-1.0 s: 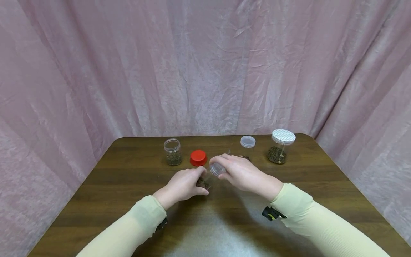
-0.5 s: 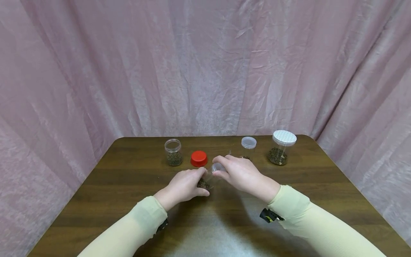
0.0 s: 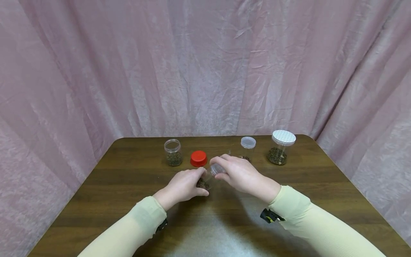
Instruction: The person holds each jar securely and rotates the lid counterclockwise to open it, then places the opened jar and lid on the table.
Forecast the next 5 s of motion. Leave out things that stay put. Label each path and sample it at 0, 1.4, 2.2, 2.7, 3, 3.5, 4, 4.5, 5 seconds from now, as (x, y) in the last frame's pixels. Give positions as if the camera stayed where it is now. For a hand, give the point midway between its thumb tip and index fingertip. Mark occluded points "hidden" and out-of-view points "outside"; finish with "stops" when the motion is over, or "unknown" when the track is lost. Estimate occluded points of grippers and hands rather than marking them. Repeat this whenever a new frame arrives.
small clear jar with dried leaves: (207, 179) (206, 180) (195, 175) (182, 172) (177, 170) (172, 170) stops
translucent plastic lid: (218, 169) (218, 171) (219, 167) (215, 170) (209, 173) (202, 175) (198, 176) stops
left hand: (205, 185) (205, 185) (192, 182) (181, 179) (178, 177) (172, 175) (171, 175) (170, 173) (164, 163)
right hand: (211, 171) (213, 173) (212, 169) (210, 172) (205, 176) (197, 177) stops

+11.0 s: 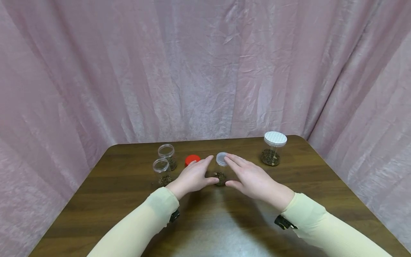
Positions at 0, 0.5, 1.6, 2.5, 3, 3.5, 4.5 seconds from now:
small clear jar with dried leaves: (220, 173) (222, 173) (219, 176) (214, 180) stops
translucent plastic lid: (223, 158) (227, 159) (225, 164) (225, 172) stops
left hand: (214, 167) (220, 171) (215, 180) (212, 187) stops

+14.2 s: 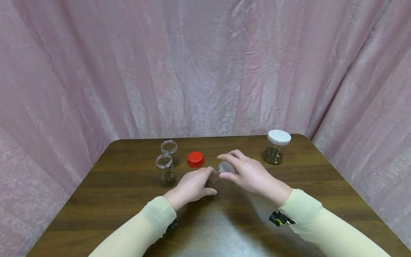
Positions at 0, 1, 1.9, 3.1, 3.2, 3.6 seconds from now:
small clear jar with dried leaves: (215, 178) (215, 178) (215, 177) (219, 159) (218, 157) (218, 154)
translucent plastic lid: (227, 168) (227, 169) (227, 169) (244, 169) (242, 169) (239, 165)
left hand: (213, 184) (213, 183) (213, 184) (216, 165) (216, 162) (216, 159)
right hand: (217, 167) (221, 171) (222, 172) (235, 168) (234, 169) (232, 166)

